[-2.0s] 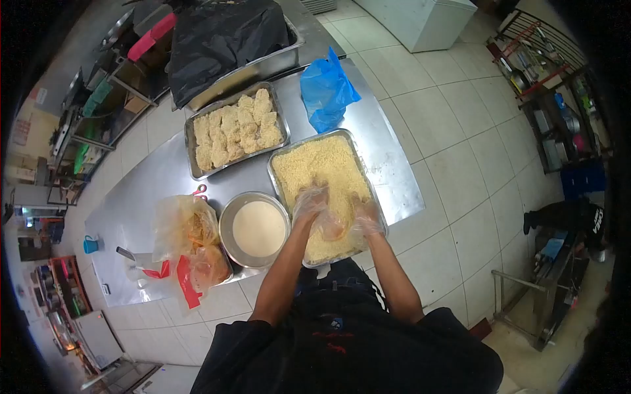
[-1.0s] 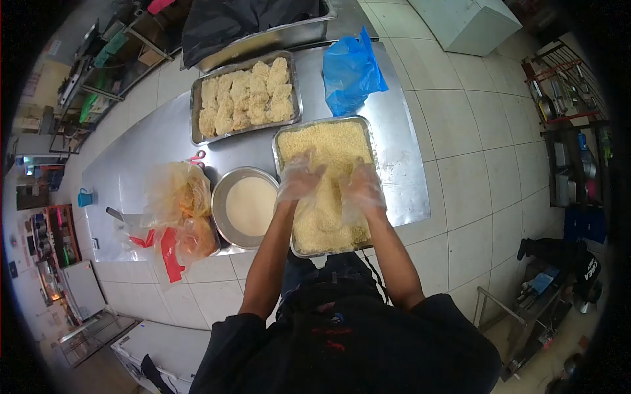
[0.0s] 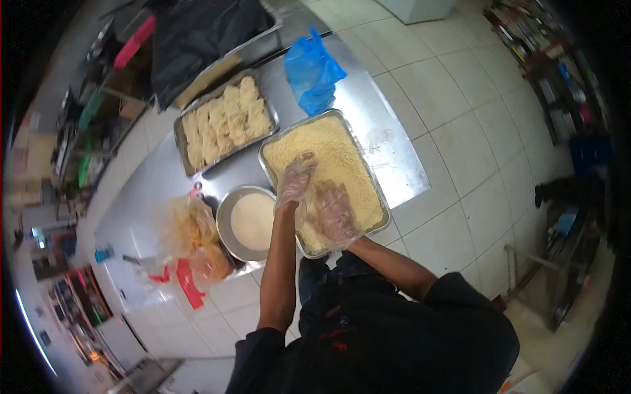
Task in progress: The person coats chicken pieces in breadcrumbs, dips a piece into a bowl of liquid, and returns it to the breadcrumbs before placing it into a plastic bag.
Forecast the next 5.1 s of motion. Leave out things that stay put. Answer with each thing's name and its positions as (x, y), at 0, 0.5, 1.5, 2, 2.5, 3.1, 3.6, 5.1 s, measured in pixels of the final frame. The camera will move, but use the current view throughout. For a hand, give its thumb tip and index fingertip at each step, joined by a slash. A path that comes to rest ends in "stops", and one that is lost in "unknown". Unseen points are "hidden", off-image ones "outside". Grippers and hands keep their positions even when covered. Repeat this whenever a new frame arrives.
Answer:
left hand: (314, 165)/(312, 158) (308, 152)/(294, 139) (313, 164)/(312, 155) (299, 187)/(291, 179) (304, 188)/(282, 184) (304, 176)/(291, 172) (306, 153)/(296, 149) (294, 186)/(287, 174)
right hand: (312, 212)/(317, 190) (314, 184)/(319, 155) (311, 194)/(313, 167) (301, 187)/(296, 162) (303, 171)/(305, 150) (316, 168)/(316, 165) (316, 149)/(325, 143) (287, 170)/(279, 150)

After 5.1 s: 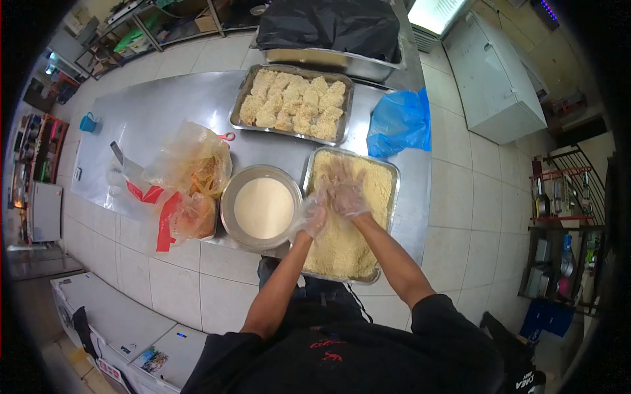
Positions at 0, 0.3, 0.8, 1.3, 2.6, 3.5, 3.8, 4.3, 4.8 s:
left hand: (322, 202)/(322, 187) (328, 207)/(323, 193) (327, 190)/(332, 194) (333, 183)/(330, 172) (340, 179)/(332, 178) (329, 199)/(329, 203) (328, 190)/(336, 190) (329, 211)/(335, 193) (337, 215)/(338, 206)
right hand: (328, 186)/(333, 164) (327, 184)/(334, 167) (343, 212)/(346, 197) (350, 215)/(355, 205) (335, 217)/(349, 192) (345, 204)/(360, 187) (349, 216)/(352, 191) (358, 207)/(353, 194) (352, 187)/(350, 175)

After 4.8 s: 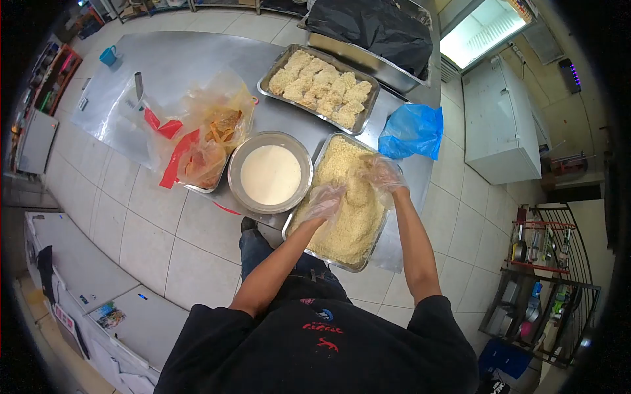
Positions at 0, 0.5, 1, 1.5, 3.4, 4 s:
chicken piece: (360, 185) (358, 185) (365, 197) (367, 189) (291, 52) (279, 53)
left hand: (343, 196)/(343, 189) (345, 194)/(345, 188) (337, 199)/(339, 190) (353, 210)/(348, 203) (182, 301)/(191, 302) (190, 276)/(194, 278)
right hand: (361, 174)/(360, 164) (360, 197)/(366, 182) (365, 196)/(370, 189) (375, 187)/(377, 178) (295, 51)/(298, 50) (185, 168)/(188, 169)

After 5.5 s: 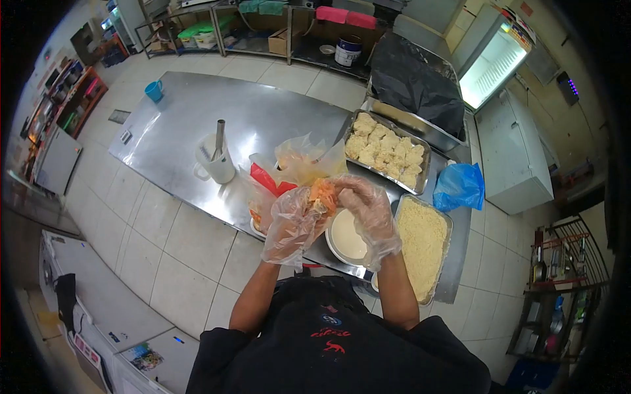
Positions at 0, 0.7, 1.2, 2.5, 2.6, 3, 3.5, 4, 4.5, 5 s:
chicken piece: (321, 196) (332, 209) (340, 227) (370, 227) (379, 221) (353, 230) (353, 252) (356, 238) (359, 225) (368, 235)
left hand: (322, 219)/(314, 197) (329, 207)/(327, 197) (333, 224)/(329, 209) (345, 232)/(354, 212) (338, 230)/(342, 211) (304, 239)/(307, 234) (277, 242)/(280, 237) (261, 247)/(270, 243) (274, 261)/(284, 257) (295, 232)/(344, 226)
right hand: (336, 201)/(334, 183) (346, 209)/(346, 199) (354, 221)/(352, 216) (387, 222)/(385, 220) (382, 219)/(380, 218) (354, 229)/(356, 231) (357, 246)/(364, 242) (364, 215)/(366, 214) (363, 220)/(375, 218) (370, 230)/(380, 231)

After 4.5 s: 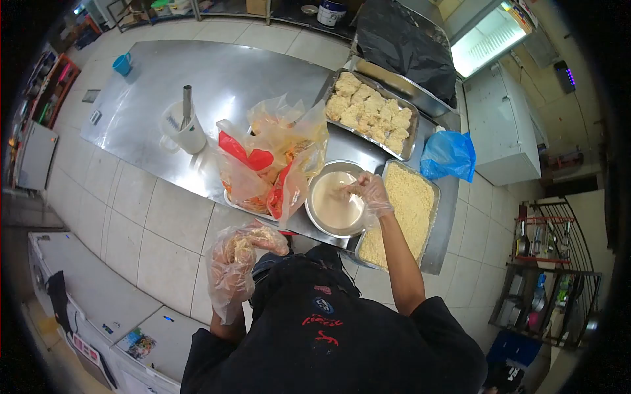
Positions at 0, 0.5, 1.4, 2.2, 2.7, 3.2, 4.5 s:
chicken piece: (341, 193) (351, 205) (415, 232) (415, 232) hidden hidden hidden
left hand: (243, 251)/(256, 242) (263, 219)/(324, 207) (426, 211)/(422, 206) (422, 199)/(411, 195) (415, 226)/(408, 212) (408, 191)/(393, 198) (422, 191)/(413, 183)
right hand: (346, 188)/(359, 186) (353, 200)/(365, 202) (430, 252)/(431, 250) (424, 205)/(419, 202) (426, 197)/(430, 193) (419, 189)/(407, 192) (424, 188)/(422, 191)

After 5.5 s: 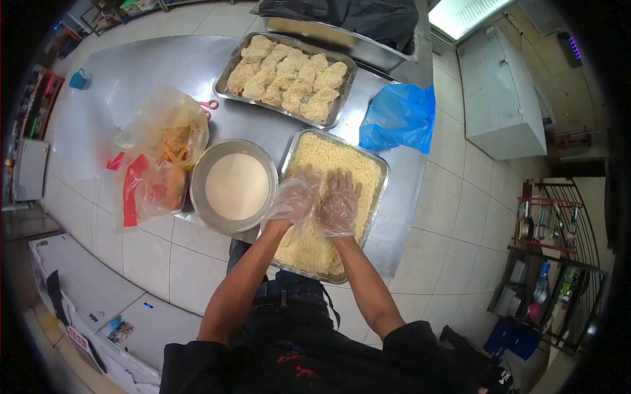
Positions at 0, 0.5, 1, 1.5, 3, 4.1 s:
left hand: (312, 189)/(316, 179) (307, 210)/(302, 200) (315, 193)/(305, 175) (307, 183)/(304, 169) (310, 166)/(309, 166) (304, 177)/(307, 188)
right hand: (315, 197)/(332, 174) (307, 182)/(321, 160) (342, 184)/(347, 191) (327, 207)/(333, 195) (308, 205)/(320, 178) (323, 205)/(329, 179)

